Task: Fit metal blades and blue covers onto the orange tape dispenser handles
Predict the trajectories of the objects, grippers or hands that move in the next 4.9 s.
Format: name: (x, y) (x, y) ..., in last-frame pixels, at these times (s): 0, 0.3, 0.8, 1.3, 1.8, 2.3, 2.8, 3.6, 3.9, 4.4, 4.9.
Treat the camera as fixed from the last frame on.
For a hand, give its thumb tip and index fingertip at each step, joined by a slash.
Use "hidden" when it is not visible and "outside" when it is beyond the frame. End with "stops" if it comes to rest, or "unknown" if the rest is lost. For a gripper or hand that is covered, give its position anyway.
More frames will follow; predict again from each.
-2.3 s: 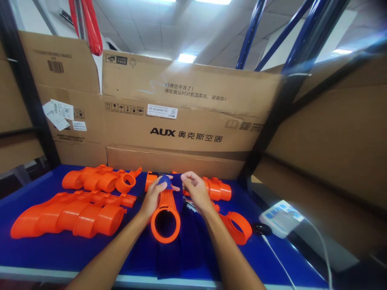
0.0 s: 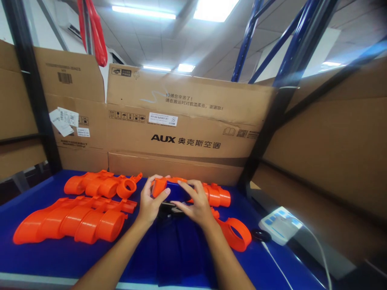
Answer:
orange tape dispenser handle: (168, 190) (168, 190) (174, 185) (177, 186) (136, 174) (140, 183) stops
orange tape dispenser handle: (128, 187) (128, 187) (128, 187) (128, 187) (128, 187) (127, 186) (126, 185) (166, 180) (186, 213) (167, 199) (157, 207)
blue film cover strip: (177, 192) (176, 192) (186, 186) (190, 174) (144, 168) hidden hidden hidden hidden hidden hidden
left hand: (169, 189)/(161, 178) (168, 189)/(160, 178) (173, 194)/(165, 173) (176, 195)/(169, 176) (140, 169)/(135, 166) (145, 178)/(138, 177) (129, 182)/(136, 171) (157, 195)/(173, 174) (180, 230)/(193, 197) (164, 180)/(165, 178) (157, 180)/(158, 177)
right hand: (175, 201)/(179, 179) (174, 201)/(179, 179) (182, 193)/(187, 175) (199, 181)/(183, 174) (205, 179)/(186, 178) (205, 181)/(185, 180) (206, 180)/(185, 181) (184, 184)/(180, 187) (187, 180)/(183, 185) (187, 188)/(185, 193) (187, 201)/(187, 202)

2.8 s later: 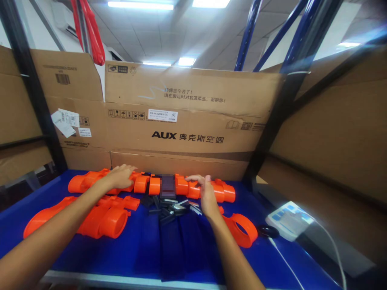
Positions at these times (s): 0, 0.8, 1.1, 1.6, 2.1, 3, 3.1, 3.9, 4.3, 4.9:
orange tape dispenser handle: (127, 183) (163, 177) (185, 209) (166, 196) (155, 203) (165, 210) (165, 210) (163, 210) (160, 209) (160, 213)
small metal blade: hidden hidden hidden hidden (185, 201) (185, 180) (185, 180) (184, 182) (183, 183) (178, 182)
left hand: (132, 180)/(138, 168) (159, 192)/(173, 170) (182, 226)/(195, 193) (165, 176)/(166, 175) (158, 177)/(160, 174) (166, 185)/(166, 177) (166, 185)/(166, 177) (165, 183)/(165, 175) (164, 182)/(164, 175) (166, 186)/(168, 177)
right hand: (208, 176)/(187, 177) (186, 181)/(182, 184) (189, 176)/(185, 181) (189, 184)/(188, 190) (190, 197)/(190, 198) (192, 179)/(193, 180) (192, 179)/(192, 180) (191, 180)/(191, 181) (189, 180)/(190, 183) (186, 183)/(186, 184)

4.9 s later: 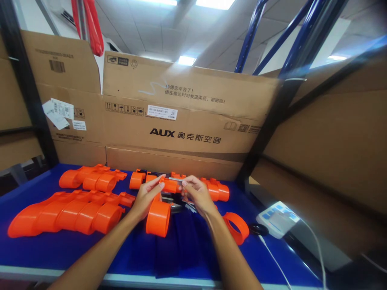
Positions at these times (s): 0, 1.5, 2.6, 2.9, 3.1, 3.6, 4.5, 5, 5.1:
small metal blade: (175, 180) (167, 177) (165, 174) (165, 174) (166, 174) (166, 178) hidden hidden hidden
black plastic clip: hidden hidden (180, 206) (181, 205) (178, 187) (176, 181) (165, 177) stops
right hand: (183, 181)/(183, 182) (186, 190)/(185, 192) (179, 209)/(176, 204) (178, 208)/(176, 204) (180, 189)/(177, 186) (180, 185)/(178, 178) (188, 200)/(190, 203) (192, 207)/(195, 212) (194, 205)/(195, 211)

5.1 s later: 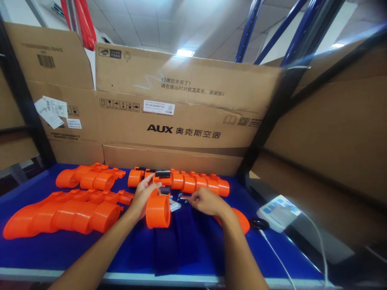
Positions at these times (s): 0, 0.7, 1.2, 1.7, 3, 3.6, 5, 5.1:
orange tape dispenser handle: (158, 205) (161, 206) (163, 209) (162, 209) (163, 210) (162, 223) (156, 214) (156, 214)
blue film cover strip: (187, 228) (187, 206) (182, 186) (183, 182) (171, 190) (175, 188) (163, 180) (163, 180)
black plastic clip: (163, 174) (164, 175) (165, 177) (164, 177) (165, 179) (171, 184) hidden hidden
left hand: (162, 183)/(161, 175) (163, 183)/(161, 172) (166, 184)/(162, 175) (165, 182)/(161, 176) (167, 185)/(162, 176) (172, 191)/(170, 173) (162, 181)/(166, 173) (162, 181)/(167, 173)
right hand: (194, 202)/(195, 207) (187, 178)/(187, 179) (181, 182)/(181, 168) (181, 178)/(179, 173) (174, 189)/(177, 193) (179, 183)/(174, 172) (185, 208)/(186, 202) (186, 210)/(185, 204)

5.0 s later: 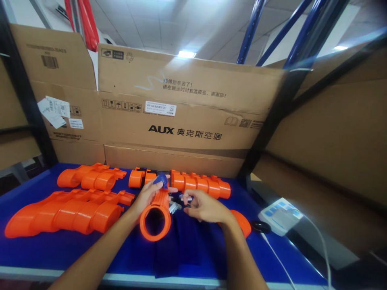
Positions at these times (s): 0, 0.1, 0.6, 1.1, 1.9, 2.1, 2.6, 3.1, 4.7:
orange tape dispenser handle: (157, 215) (156, 215) (156, 221) (157, 214) (168, 194) (168, 194) (165, 188) (163, 185) hidden
blue film cover strip: (164, 181) (163, 181) (179, 200) (174, 191) (169, 183) (169, 183) (176, 188) (173, 188) hidden
left hand: (162, 181)/(167, 174) (162, 182)/(168, 174) (165, 187)/(172, 180) (156, 180)/(165, 172) (161, 185)/(154, 169) (162, 186)/(155, 169) (162, 190)/(158, 168) (165, 186)/(157, 172) unknown
right hand: (185, 210)/(186, 203) (186, 211)/(185, 205) (191, 191)/(193, 186) (181, 187)/(171, 186) (173, 192)/(170, 177) (173, 192)/(170, 177) (172, 196)/(175, 175) (171, 197)/(174, 176) (211, 175)/(188, 174)

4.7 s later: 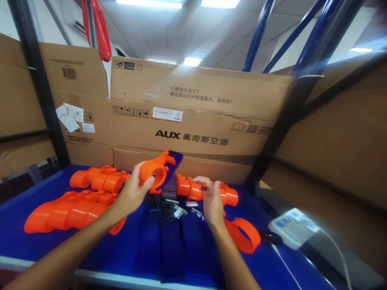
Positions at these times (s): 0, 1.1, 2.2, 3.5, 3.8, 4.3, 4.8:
orange tape dispenser handle: (116, 225) (116, 225) (179, 214) (159, 211) (162, 214) stops
small metal blade: hidden hidden hidden (190, 193) (186, 185) stops
right hand: (218, 181)/(194, 179) (217, 180)/(194, 183) (190, 184)/(185, 181) (191, 188)/(190, 188) (193, 184)/(194, 182) (189, 185)/(191, 181) (187, 186)/(188, 183)

